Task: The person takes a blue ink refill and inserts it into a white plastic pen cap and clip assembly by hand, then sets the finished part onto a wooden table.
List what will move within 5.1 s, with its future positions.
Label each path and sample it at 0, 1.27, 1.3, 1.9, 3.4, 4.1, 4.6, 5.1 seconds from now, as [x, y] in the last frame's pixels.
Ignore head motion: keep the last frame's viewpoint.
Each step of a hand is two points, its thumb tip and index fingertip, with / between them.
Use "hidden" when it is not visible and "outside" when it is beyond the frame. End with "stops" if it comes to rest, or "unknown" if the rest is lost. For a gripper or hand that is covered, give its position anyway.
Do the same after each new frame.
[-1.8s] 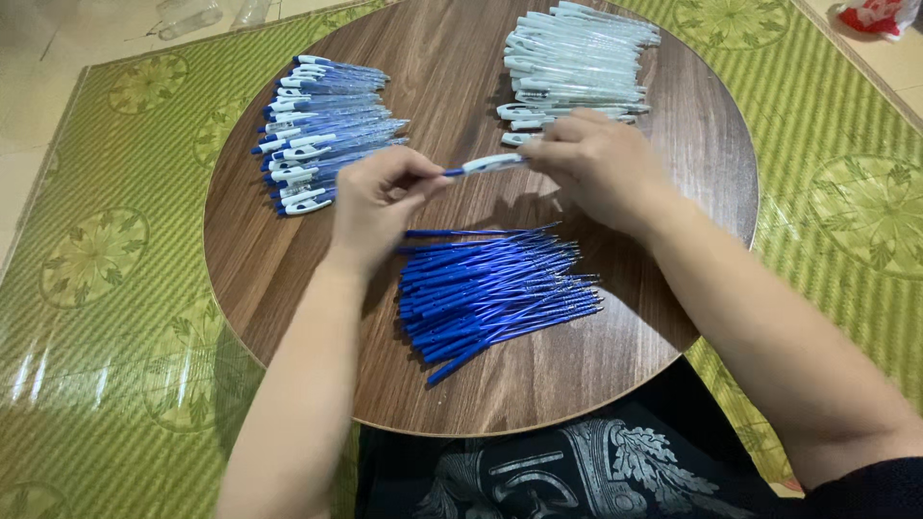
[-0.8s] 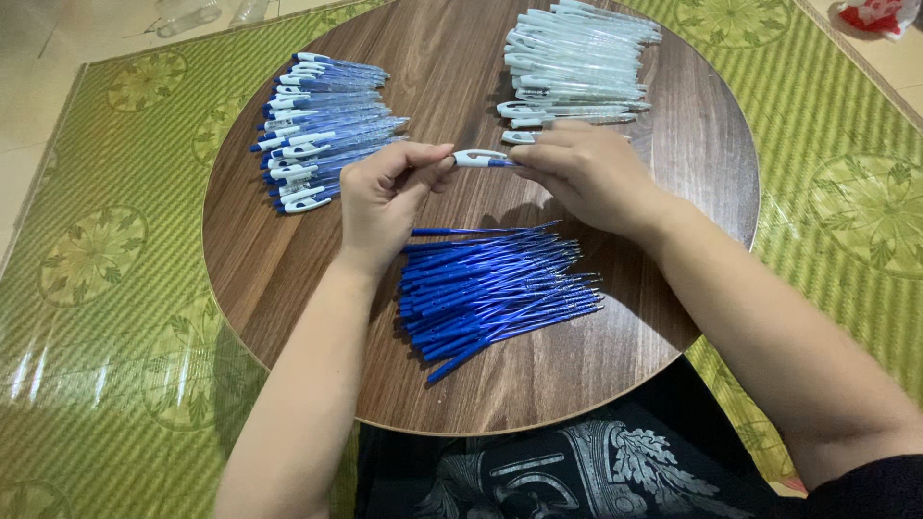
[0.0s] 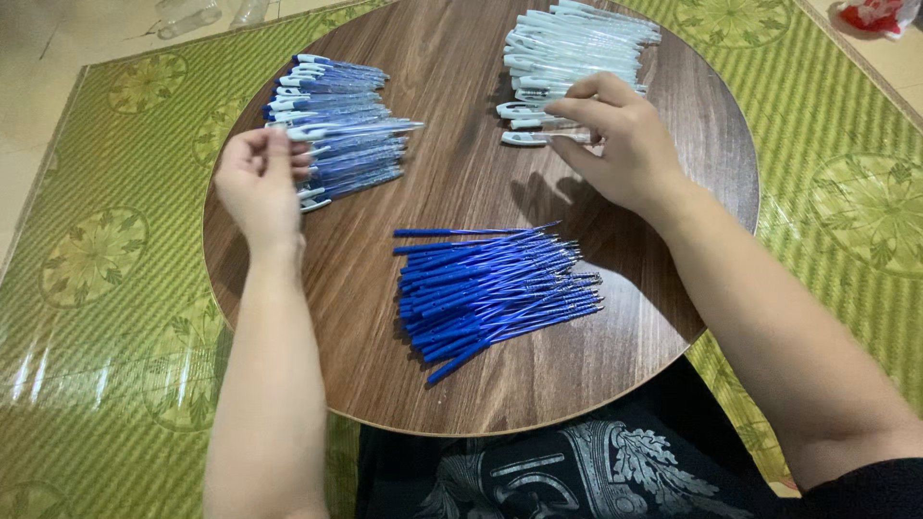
clear pen barrel with white clip: [565, 137] [568, 146] [568, 147] [580, 128] [561, 133] [512, 166] stops
blue ink refill: [470, 232] [470, 232] [476, 231] [464, 196] [451, 148] [505, 167] stops
left hand: [278, 127]/[282, 133] [425, 220]/[426, 216] [432, 231]/[434, 228] [404, 208]/[402, 212] [388, 166]/[382, 160] [457, 184]/[448, 165] [456, 163]/[448, 179] [450, 152]/[450, 203]
right hand: [552, 137]/[546, 109] [585, 156]/[576, 142] [586, 159]/[578, 147] [600, 139]/[590, 129] [572, 137]/[556, 129] [518, 165]/[514, 160] [516, 162]/[518, 155] [523, 147]/[528, 158]

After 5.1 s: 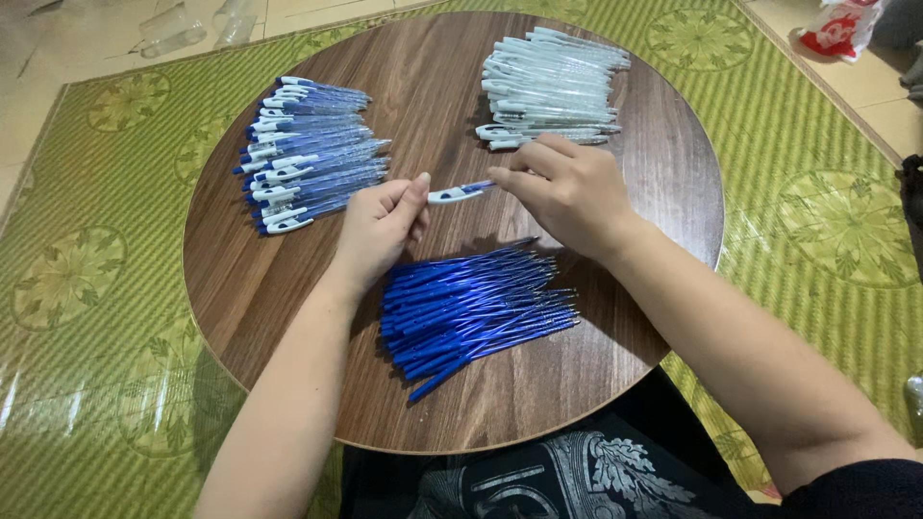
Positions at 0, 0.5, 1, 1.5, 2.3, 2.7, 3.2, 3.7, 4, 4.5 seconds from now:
clear pen barrel with white clip: [492, 185] [501, 172] [499, 177] [496, 180] [496, 177] [490, 185] [498, 185] [486, 188] [337, 158] [324, 155]
blue ink refill: [483, 186] [492, 174] [490, 178] [487, 181] [487, 178] [481, 187] [490, 187] [481, 189] [333, 160] [320, 156]
left hand: [430, 173]/[432, 222] [433, 180]/[438, 189] [433, 177]/[438, 208] [427, 167]/[429, 226] [433, 174]/[428, 205] [423, 170]/[417, 210] [432, 167]/[428, 227] [424, 172]/[428, 188] [257, 156]/[272, 166] [249, 172]/[255, 189]
right hand: [500, 170]/[504, 179] [508, 157]/[518, 169] [508, 161]/[511, 173] [507, 163]/[508, 175] [497, 171]/[496, 171] [491, 182]/[495, 179] [501, 172]/[528, 191] [486, 186]/[490, 178] [555, 144]/[550, 110] [575, 176]/[559, 154]

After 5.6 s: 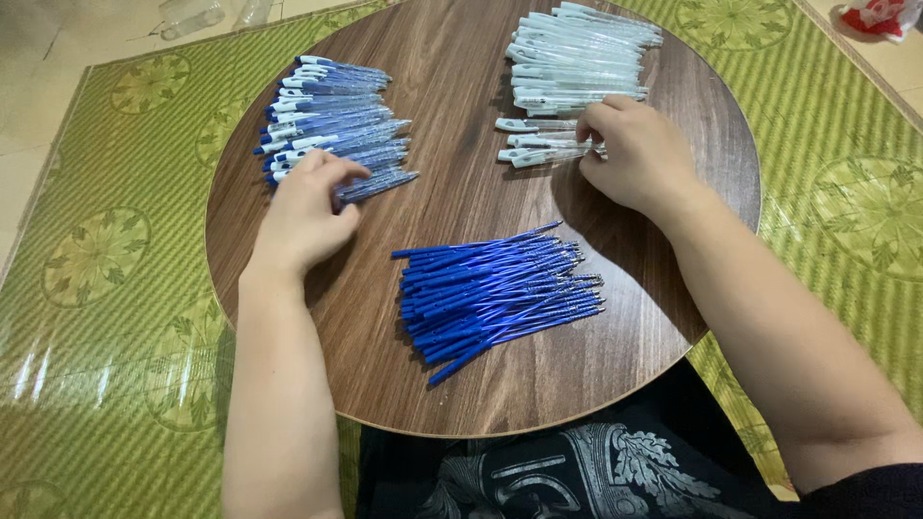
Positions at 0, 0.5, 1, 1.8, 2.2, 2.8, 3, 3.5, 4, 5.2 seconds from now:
clear pen barrel with white clip: [571, 141] [573, 141] [584, 124] [517, 170] [522, 164] [347, 123] [322, 137] hidden hidden hidden
blue ink refill: [477, 242] [482, 241] [448, 169] [508, 172] [513, 166] [342, 124] [319, 139] hidden hidden hidden
blue ink refill: hidden hidden [489, 242] [489, 242] [489, 242] [489, 242] [489, 242] [489, 242] [492, 238] [452, 163]
left hand: [349, 208]/[370, 179] [417, 257]/[410, 251] [378, 186]/[369, 187] [453, 188]/[445, 181] [458, 167]/[464, 163] [260, 128]/[273, 135] [234, 137]/[248, 149] [262, 119]/[269, 126] [432, 254]/[434, 242] [391, 176]/[385, 177]
right hand: [593, 158]/[585, 142] [594, 157]/[584, 143] [586, 128]/[587, 118] [521, 170]/[519, 171] [523, 163]/[520, 155] [561, 141]/[559, 110] [568, 163]/[562, 134] [590, 164]/[584, 155] [580, 156]/[581, 147] [572, 145]/[568, 140]

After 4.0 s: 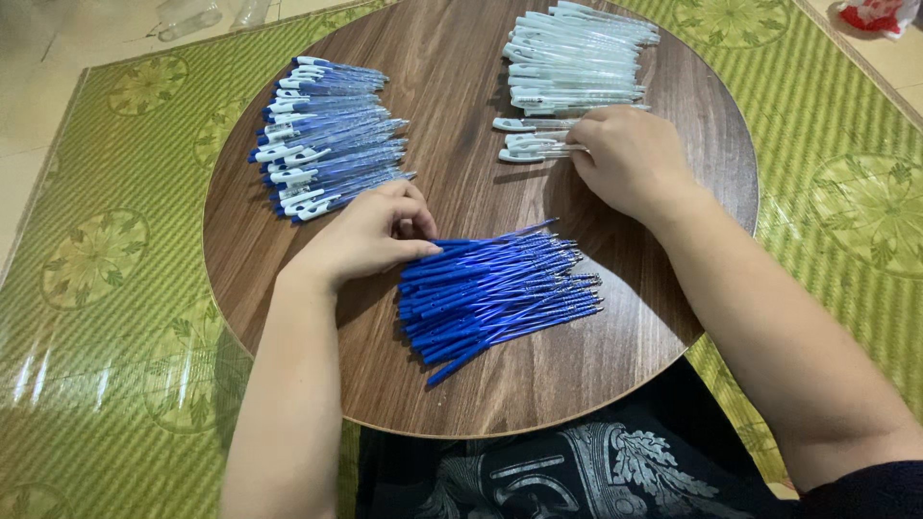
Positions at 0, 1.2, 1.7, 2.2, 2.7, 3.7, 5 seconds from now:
clear pen barrel with white clip: [568, 147] [563, 144] [532, 155] [518, 164] [415, 134] hidden hidden
blue ink refill: [490, 238] [449, 163] [515, 156] [511, 166] [409, 135] hidden hidden
clear pen barrel with white clip: [560, 154] [560, 154] [560, 154] [560, 154] [560, 154] [570, 151] [572, 138]
blue ink refill: hidden [498, 241] [498, 241] [498, 241] [498, 241] [498, 241] [512, 212]
left hand: [430, 254]/[432, 243] [388, 177]/[382, 177] [462, 165]/[455, 147] [457, 155]/[456, 195] [329, 120]/[354, 151] [248, 139]/[252, 161] [437, 213]/[438, 211]
right hand: [578, 155]/[578, 146] [570, 144]/[566, 139] [526, 159]/[525, 153] [517, 161]/[522, 160] [536, 143]/[538, 112] [584, 166]/[574, 151] [589, 148]/[580, 139]

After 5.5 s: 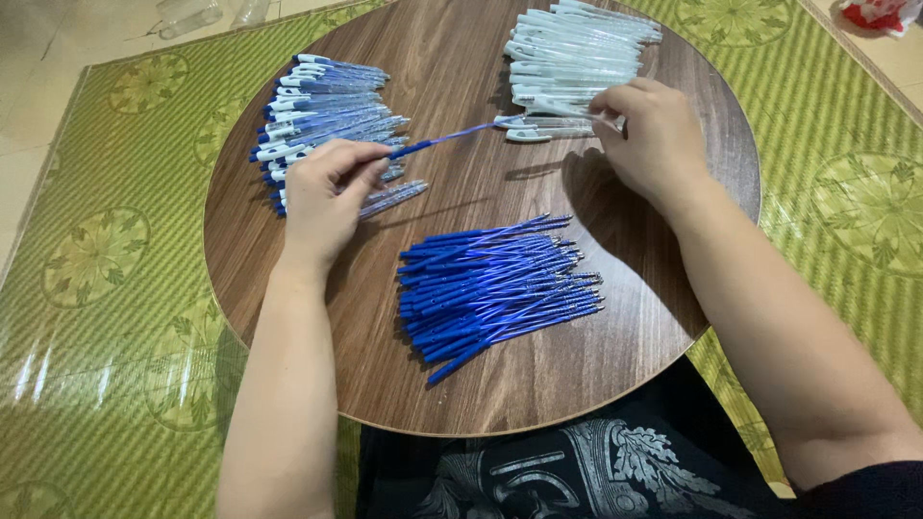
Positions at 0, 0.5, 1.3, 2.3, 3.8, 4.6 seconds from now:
clear pen barrel with white clip: [586, 114] [579, 122] [515, 165] [333, 142] hidden hidden
blue ink refill: [450, 137] [452, 140] [506, 166] [329, 143] hidden hidden
clear pen barrel with white clip: [568, 133] [568, 133] [568, 133] [568, 133] [577, 152] [581, 152]
left hand: [383, 161]/[391, 153] [386, 164]/[393, 154] [455, 176]/[455, 182] [248, 142]/[274, 174] [413, 226]/[403, 225] [416, 226]/[400, 228]
right hand: [600, 121]/[592, 114] [585, 124]/[578, 116] [519, 153]/[518, 156] [558, 129]/[552, 113] [589, 154]/[566, 150] [595, 156]/[572, 148]

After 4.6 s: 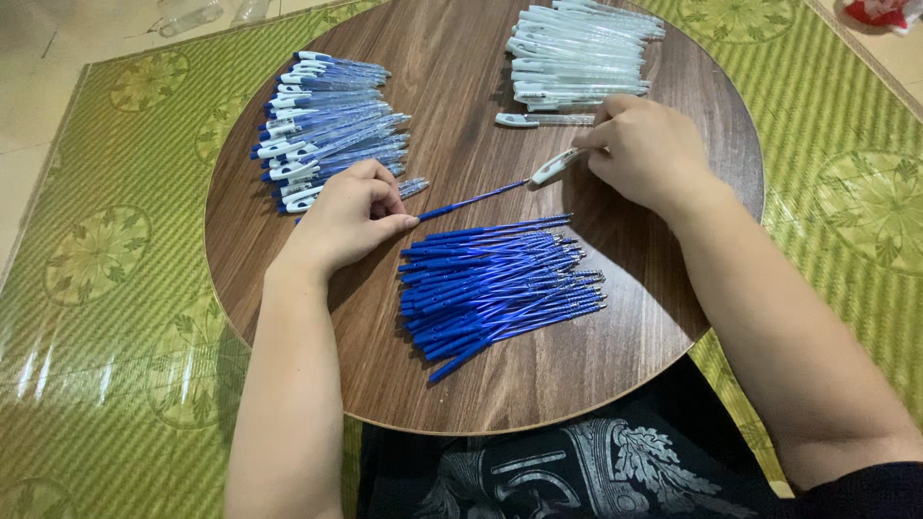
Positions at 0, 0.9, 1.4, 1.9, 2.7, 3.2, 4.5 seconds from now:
clear pen barrel with white clip: [583, 148] [545, 165] [527, 157] [522, 153] [500, 149] [341, 152] hidden
blue ink refill: [470, 200] [487, 193] [514, 161] [515, 154] [495, 151] [336, 154] hidden
clear pen barrel with white clip: [562, 120] [562, 120] [562, 120] [562, 120] [562, 120] [562, 120] [588, 112]
blue ink refill: hidden hidden [498, 225] [498, 225] [498, 225] [498, 225] [487, 184]
left hand: [416, 223]/[401, 226] [437, 211]/[428, 208] [467, 171]/[455, 164] [460, 152]/[456, 146] [425, 126]/[435, 183] [265, 157]/[284, 199] [424, 206]/[415, 201]
right hand: [597, 153]/[574, 145] [570, 168]/[547, 168] [524, 160]/[524, 160] [521, 149]/[515, 148] [517, 144]/[508, 137] [579, 137]/[573, 101] [594, 124]/[588, 105]

